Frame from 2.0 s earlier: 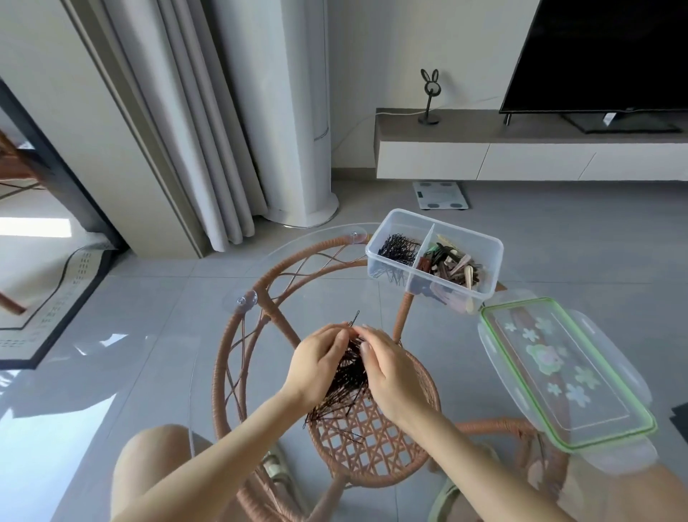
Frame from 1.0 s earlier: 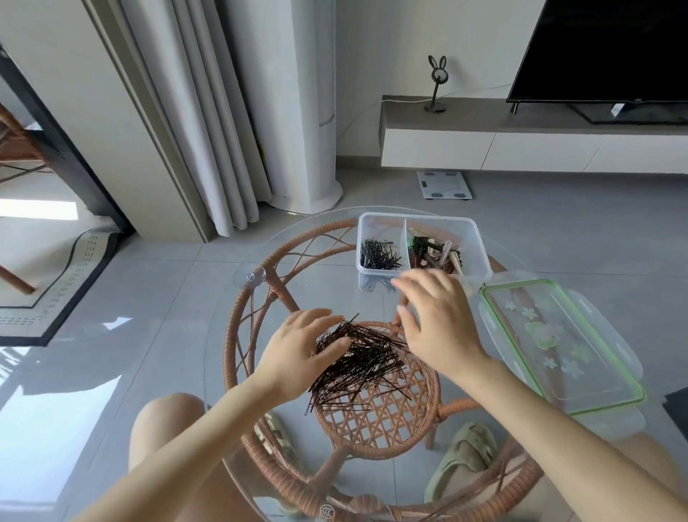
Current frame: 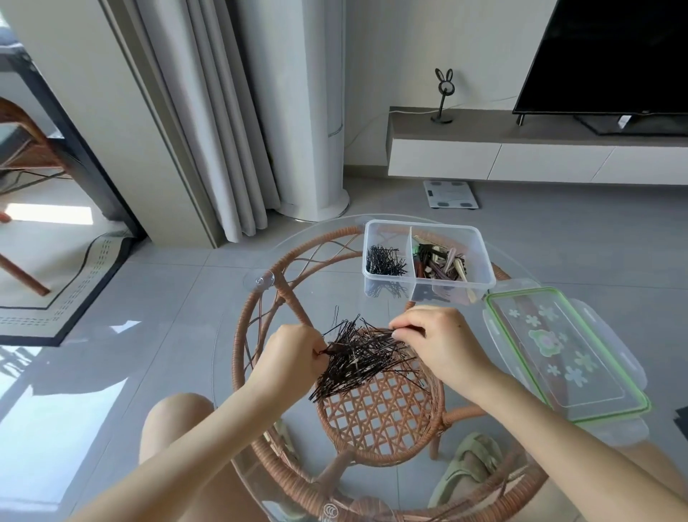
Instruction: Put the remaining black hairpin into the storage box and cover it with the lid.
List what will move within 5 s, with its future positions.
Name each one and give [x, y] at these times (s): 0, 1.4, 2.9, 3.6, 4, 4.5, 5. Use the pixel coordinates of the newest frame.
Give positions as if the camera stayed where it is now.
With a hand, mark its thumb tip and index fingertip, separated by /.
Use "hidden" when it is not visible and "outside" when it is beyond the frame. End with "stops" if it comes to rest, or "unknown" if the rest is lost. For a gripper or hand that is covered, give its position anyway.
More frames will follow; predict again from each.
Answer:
left hand: [318, 348]/[315, 361] [403, 250]/[394, 264] [344, 316]/[347, 311] [352, 376]/[339, 361] [346, 367]/[337, 356] [342, 329]/[335, 334] [353, 293]/[345, 295]
right hand: [394, 328]/[388, 322] [445, 270]/[452, 297] [399, 336]/[387, 320] [370, 364]/[353, 338] [389, 344]/[389, 346] [399, 253]/[406, 251] [394, 235]/[401, 249]

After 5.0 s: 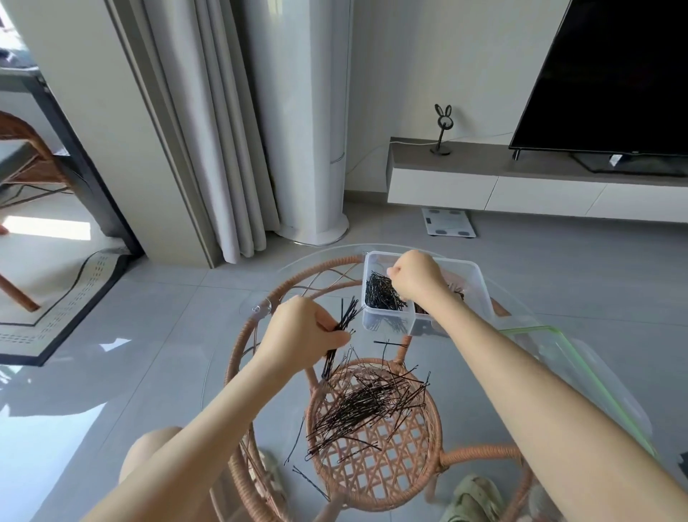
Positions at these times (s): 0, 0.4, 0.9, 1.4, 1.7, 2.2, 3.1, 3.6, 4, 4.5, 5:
bunch of black hairpins: [360, 405] [360, 405] [360, 405] [360, 405] [345, 412] [361, 423] [364, 418] [365, 418] [366, 412] [359, 405] [362, 408]
left hand: [351, 328]/[343, 329] [381, 257]/[372, 260] [390, 283]/[387, 283] [312, 294]/[306, 285] [331, 342]/[336, 326] [327, 404]/[312, 368] [365, 368]/[351, 335] [370, 380]/[370, 364] [365, 447]/[351, 381] [355, 414]/[346, 402] [336, 408]/[342, 403]
right hand: [393, 268]/[400, 283] [459, 304]/[462, 331] [452, 343]/[447, 354] [387, 347]/[385, 323] [363, 394]/[353, 368] [427, 383]/[421, 365] outside/[396, 415] [370, 440]/[389, 375] [364, 445]/[381, 371] [378, 405]/[378, 404] [408, 322]/[407, 331]

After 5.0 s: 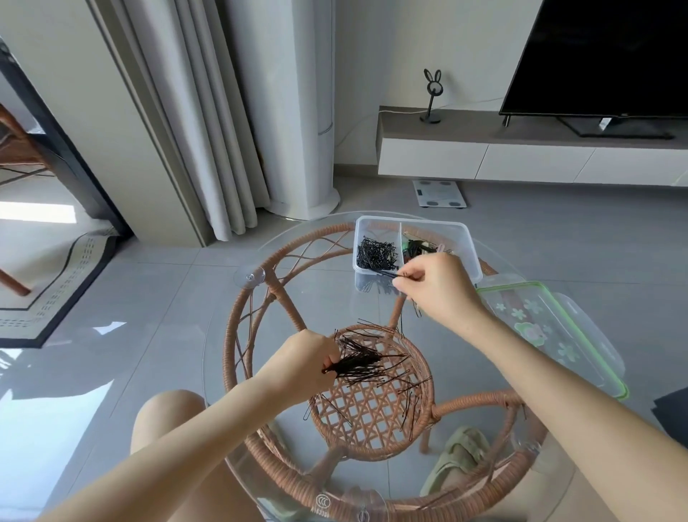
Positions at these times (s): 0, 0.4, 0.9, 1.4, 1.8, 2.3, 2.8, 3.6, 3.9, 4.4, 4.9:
left hand: [332, 363]/[338, 359] [330, 364]/[335, 354] [339, 290]/[344, 288] [364, 234]/[369, 233] [381, 243]/[376, 248] [351, 309]/[353, 294] [364, 336]/[380, 343] [368, 376]/[361, 339] [358, 394]/[341, 344] [348, 384]/[337, 350] [342, 361]/[335, 362]
right hand: [399, 279]/[398, 288] [374, 236]/[385, 245] [436, 282]/[445, 308] [438, 333]/[435, 348] [447, 334]/[442, 349] [379, 322]/[382, 297] [422, 378]/[418, 337] [369, 383]/[365, 336] [368, 363]/[372, 352] [377, 353]/[388, 351] [391, 299]/[398, 307]

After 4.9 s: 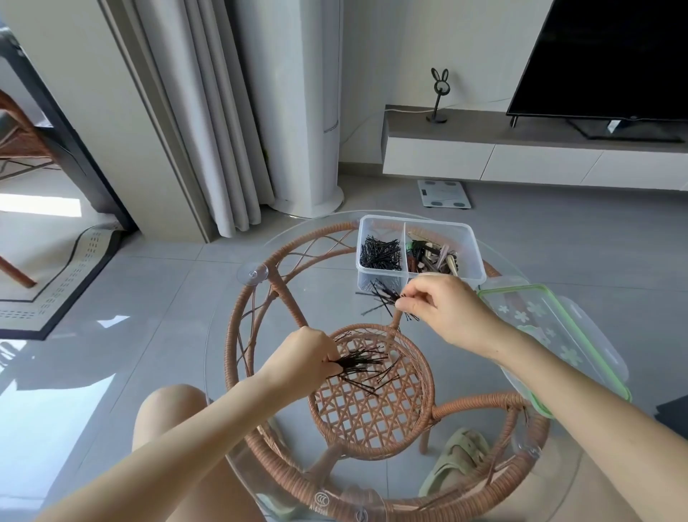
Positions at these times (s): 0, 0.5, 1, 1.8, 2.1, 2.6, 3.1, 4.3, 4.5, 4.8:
bunch of black hairpins: [359, 364] [350, 368] [350, 368] [350, 368] [350, 368] [366, 358] [362, 367] [404, 244] [389, 237] [377, 254]
left hand: [343, 360]/[336, 361] [338, 329]/[334, 330] [368, 237]/[365, 243] [374, 238]/[367, 247] [325, 391]/[333, 325] [364, 361]/[354, 342] [362, 385]/[349, 336] [384, 377]/[374, 353] [387, 372]/[390, 329] [375, 349]/[384, 342]
right hand: [394, 299]/[400, 307] [391, 242]/[398, 249] [434, 250]/[453, 272] [440, 318]/[439, 329] [401, 387]/[398, 326] [386, 381]/[366, 348] [370, 389]/[355, 337] [404, 251]/[416, 268] [394, 241]/[403, 251] [376, 242]/[392, 253]

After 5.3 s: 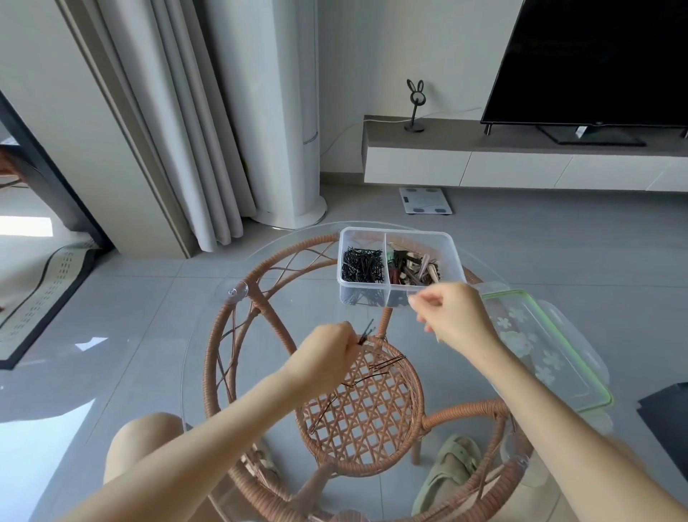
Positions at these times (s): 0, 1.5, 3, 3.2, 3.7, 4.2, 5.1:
clear plastic storage box: [400, 266] [400, 266] [372, 311] [374, 346] [376, 356] stops
green-rimmed flowered lid: [541, 349] [541, 349] [542, 292] [515, 245] [380, 345] stops
bunch of black hairpins: [363, 265] [363, 265] [333, 307] [333, 338] hidden hidden hidden
left hand: [355, 336]/[351, 345] [307, 398]/[321, 379] [302, 307]/[302, 296] [302, 331]/[307, 337] [302, 317]/[292, 328] [304, 323]/[294, 328] [295, 317]/[289, 340]
right hand: [412, 297]/[411, 311] [391, 315]/[397, 334] [554, 343]/[556, 345] [577, 257]/[559, 250] [407, 275]/[392, 281] [403, 279]/[392, 281] [437, 334]/[464, 367]

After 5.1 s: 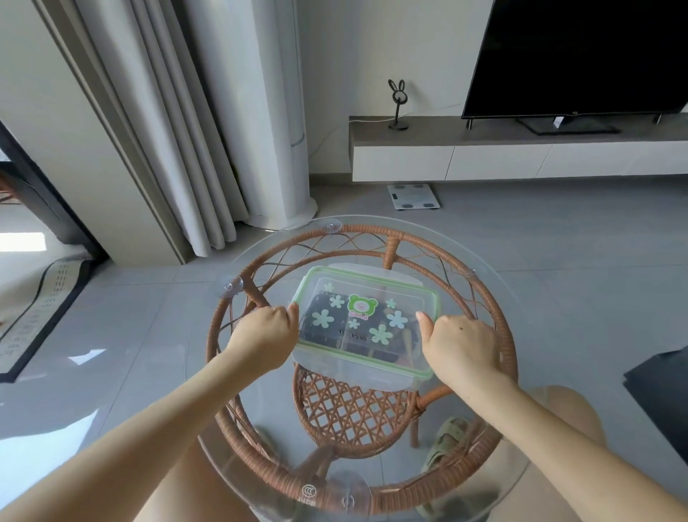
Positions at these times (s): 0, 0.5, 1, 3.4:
clear plastic storage box: [363, 332] [361, 329] [358, 351] [337, 371]
green-rimmed flowered lid: [363, 321] [360, 317] [357, 343] [336, 364]
left hand: [288, 302]/[283, 324] [303, 293]/[284, 325] [319, 316]/[282, 355] [311, 375]/[314, 372]
right hand: [419, 309]/[446, 339] [418, 309]/[435, 341] [382, 319]/[420, 342] [393, 304]/[410, 278]

